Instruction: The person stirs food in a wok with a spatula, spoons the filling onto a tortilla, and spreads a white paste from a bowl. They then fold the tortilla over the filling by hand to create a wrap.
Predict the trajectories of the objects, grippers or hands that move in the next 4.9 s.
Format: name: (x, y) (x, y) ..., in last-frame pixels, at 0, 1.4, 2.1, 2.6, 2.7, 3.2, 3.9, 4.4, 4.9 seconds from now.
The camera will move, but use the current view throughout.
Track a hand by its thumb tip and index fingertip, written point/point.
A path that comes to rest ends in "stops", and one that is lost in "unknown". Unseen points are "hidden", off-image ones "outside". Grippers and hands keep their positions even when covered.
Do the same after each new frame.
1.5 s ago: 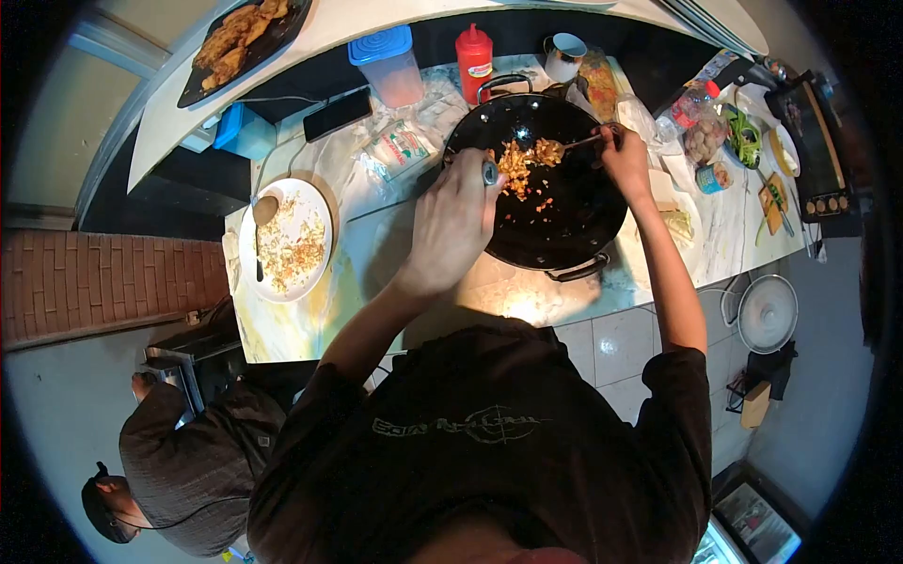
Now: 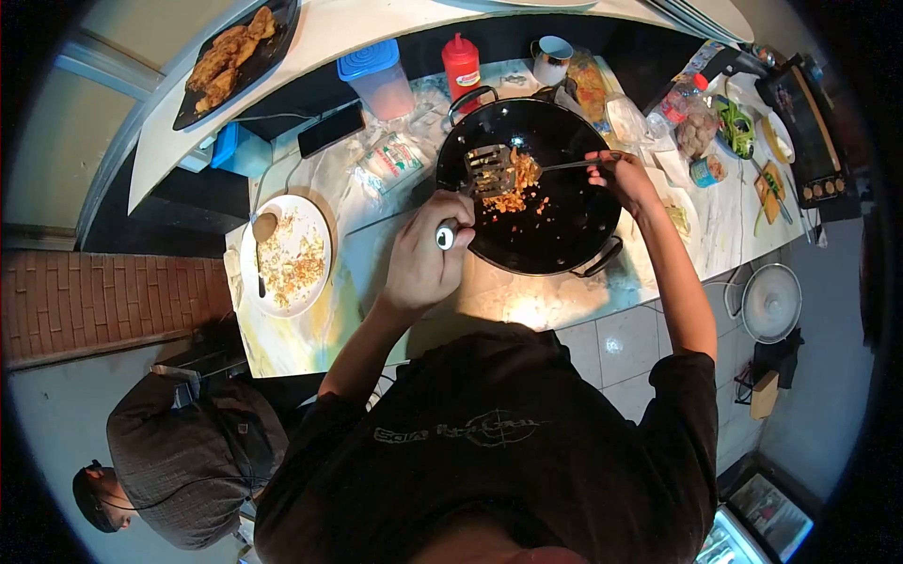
slotted metal spatula: (476, 186) (468, 186) (482, 190) (454, 183) (446, 191) (461, 209) (457, 212) (468, 168) (475, 205)
long metal spoon: (562, 166) (544, 182) (546, 175) (557, 175) (560, 175) (575, 183) (576, 224) (566, 227) (547, 231)
left hand: (466, 225)/(461, 217) (466, 191)/(462, 185) (496, 256)/(495, 239) (466, 259)/(455, 248) (459, 242)/(448, 234) (465, 241)/(457, 234) (430, 233)/(432, 227) (481, 189)/(472, 182) (477, 221)/(474, 215)
right hand: (602, 156)/(589, 158) (574, 161)/(569, 166) (583, 162)/(572, 163) (602, 164)/(588, 166) (604, 160)/(591, 166) (631, 178)/(613, 180) (622, 234)/(604, 230) (597, 240)/(587, 237) (573, 244)/(564, 243)

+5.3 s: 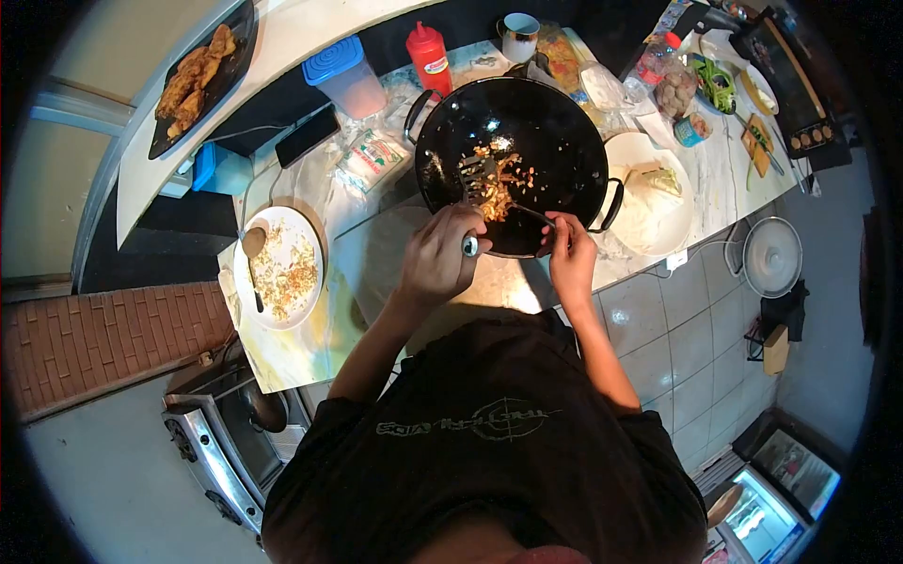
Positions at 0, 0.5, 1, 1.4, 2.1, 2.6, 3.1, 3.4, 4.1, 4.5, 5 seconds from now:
slotted metal spatula: (473, 190) (442, 202) (452, 201) (434, 205) (419, 202) (436, 209) (427, 201) (452, 214) (464, 187) (493, 146) (471, 148)
long metal spoon: (526, 210) (529, 217) (526, 218) (526, 228) (537, 222) (545, 221) (550, 217) (535, 224) (527, 225) stops
left hand: (483, 237)/(477, 226) (451, 238)/(441, 232) (447, 243)/(439, 233) (430, 253)/(419, 236) (412, 239)/(406, 228) (420, 241)/(416, 234) (437, 233)/(428, 224) (449, 237)/(443, 229) (470, 188)/(461, 176) (493, 155)/(482, 142) (485, 158)/(470, 142)
right hand: (561, 218)/(547, 217) (567, 222)/(552, 222) (564, 222)/(548, 223) (566, 233)/(552, 234) (585, 228)/(567, 227) (595, 230)/(576, 228) (582, 226)/(571, 226) (569, 230)/(557, 232) (563, 229)/(548, 230) (560, 225)/(547, 227) (558, 222)/(543, 225)

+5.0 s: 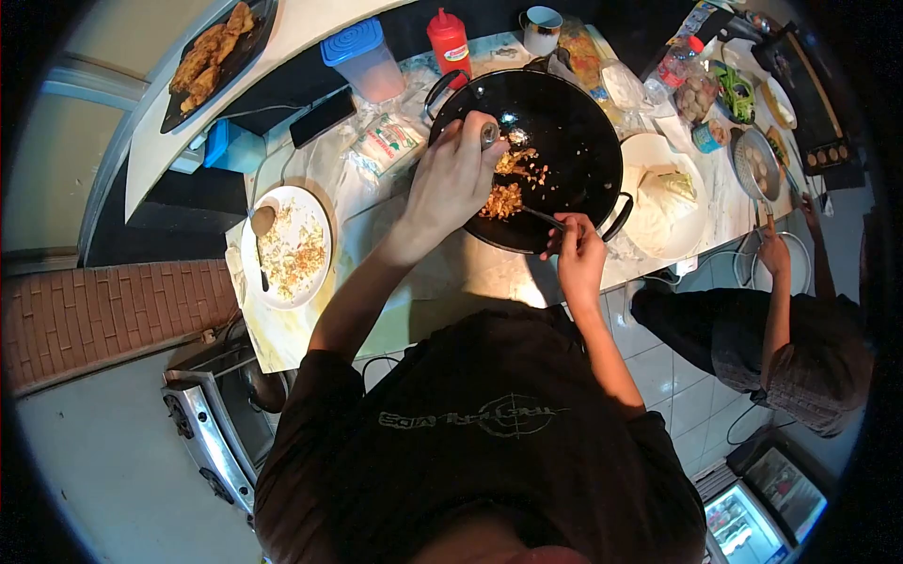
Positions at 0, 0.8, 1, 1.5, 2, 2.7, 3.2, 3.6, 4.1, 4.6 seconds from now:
slotted metal spatula: (488, 135) (468, 146) (448, 146) (463, 169) (454, 184) (467, 198) stops
long metal spoon: (535, 213) (530, 214) (537, 213) (551, 223) (555, 242) (552, 228) (546, 241) (549, 235) (545, 237) (560, 241)
left hand: (501, 146)/(487, 129) (469, 148)/(457, 139) (431, 139)/(428, 134) (415, 160)/(419, 158) (407, 193)/(407, 197) (393, 271)/(381, 257) (386, 218)/(376, 212) (376, 217)/(369, 216) (432, 252)/(408, 213) (436, 245)/(418, 211)
right hand: (571, 217)/(556, 219) (574, 219)/(558, 219) (585, 218)/(566, 219) (601, 228)/(583, 226) (600, 246)/(581, 245) (606, 245)/(588, 237) (599, 268)/(583, 256) (599, 261)/(583, 250) (597, 259)/(581, 248) (614, 267)/(596, 256)

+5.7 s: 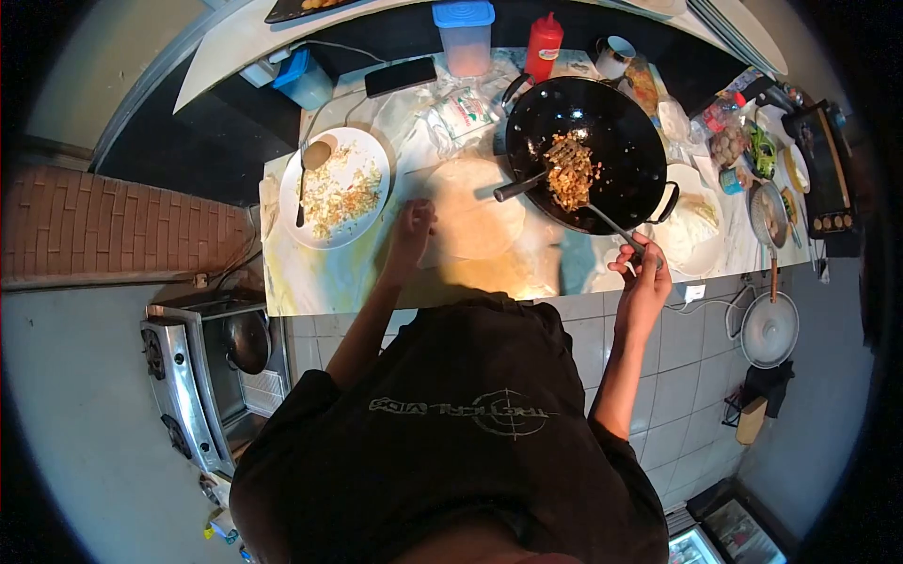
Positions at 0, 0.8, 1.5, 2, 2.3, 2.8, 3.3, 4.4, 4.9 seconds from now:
slotted metal spatula: (542, 176) (542, 176) (542, 176) (542, 176) (542, 176) (542, 176) (542, 176) (566, 135) (556, 121)
long metal spoon: (602, 217) (454, 209) (476, 216) (473, 219) (480, 227) (501, 235) (621, 230) (625, 154) (626, 132)
left hand: (433, 207)/(431, 204) (386, 248)/(396, 250) (392, 260)/(399, 262) (393, 254)/(401, 255) (396, 251)/(403, 252) (406, 242)/(407, 240) (507, 211)/(492, 183) (562, 138)/(561, 127) (547, 135)/(546, 124)
right hand: (656, 247)/(635, 236) (510, 236)/(492, 229) (489, 258)/(487, 244) (481, 270)/(473, 250) (495, 285)/(489, 270) (540, 283)/(530, 268) (657, 272)/(646, 258) (646, 161)/(638, 160) (652, 138)/(644, 137)

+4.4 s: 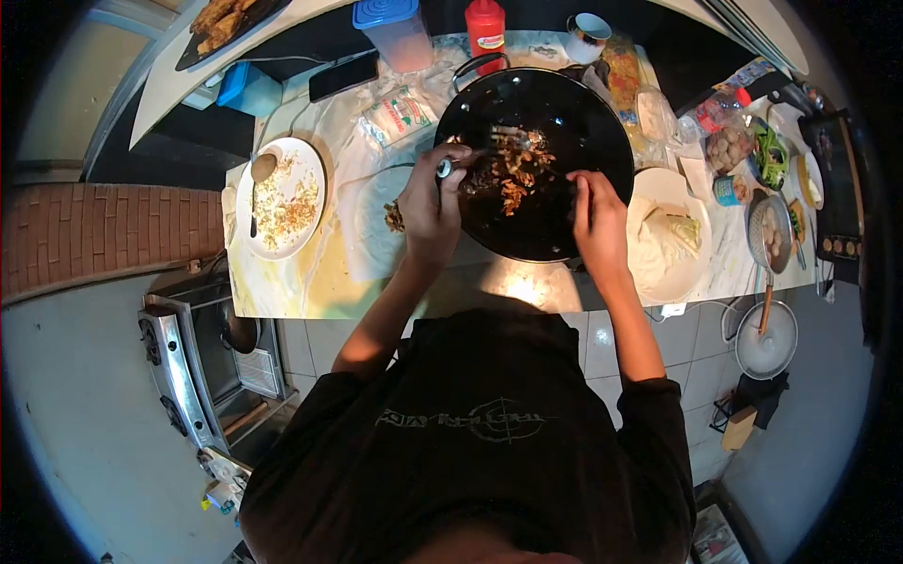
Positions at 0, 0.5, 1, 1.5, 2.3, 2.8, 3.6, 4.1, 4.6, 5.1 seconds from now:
slotted metal spatula: (483, 151) (467, 138) (461, 120) (453, 117) (455, 111) (454, 114) (471, 138) (472, 150) (476, 164) (473, 158)
long metal spoon: (557, 173) (563, 144) (562, 137) (558, 139) (542, 126) (542, 121) (578, 145) (583, 171) (550, 198) (543, 210)
left hand: (457, 166)/(457, 152) (433, 166)/(433, 152) (420, 155)/(410, 141) (419, 153)/(409, 140) (414, 152)/(405, 141) (410, 154)/(404, 144) (449, 158)/(443, 154) (457, 178)/(456, 160) (454, 181)/(453, 156) (445, 179)/(436, 158)
right hand: (584, 183)/(576, 181) (599, 151)/(588, 149) (601, 146)/(587, 139) (598, 141)/(582, 122) (596, 140)/(567, 118) (599, 138)/(566, 113) (614, 183)/(607, 156) (613, 211)/(617, 196) (578, 221)/(576, 217) (577, 225)/(571, 220)

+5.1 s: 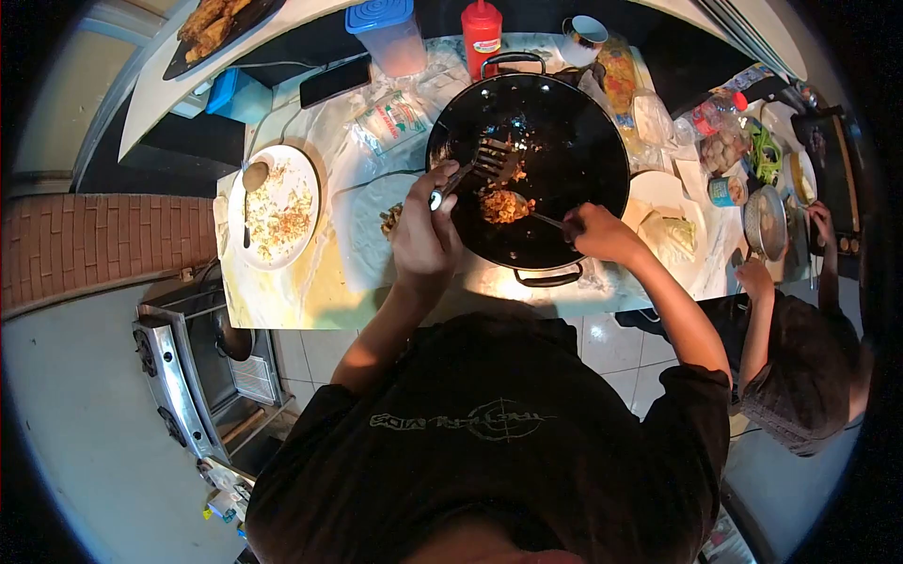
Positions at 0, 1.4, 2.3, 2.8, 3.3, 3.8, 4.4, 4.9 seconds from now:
slotted metal spatula: (471, 168) (462, 162) (465, 167) (465, 172) (475, 181) (484, 191) (474, 202) (476, 206)
long metal spoon: (542, 217) (581, 234) (583, 222) (599, 204) (600, 205) (569, 235) (538, 266) (540, 267)
left hand: (446, 193)/(437, 173) (426, 171)/(411, 154) (438, 176)/(417, 160) (442, 175)/(419, 161) (441, 188)/(418, 177) (438, 217)/(426, 202) (442, 243)/(436, 223) (447, 251)/(439, 228)
right hand: (576, 233)/(569, 227) (620, 249)/(614, 243) (632, 248)/(623, 243) (638, 227)/(638, 233) (634, 230)/(631, 246) (603, 270)/(591, 281) (569, 294)/(564, 293) (574, 294)/(568, 287)

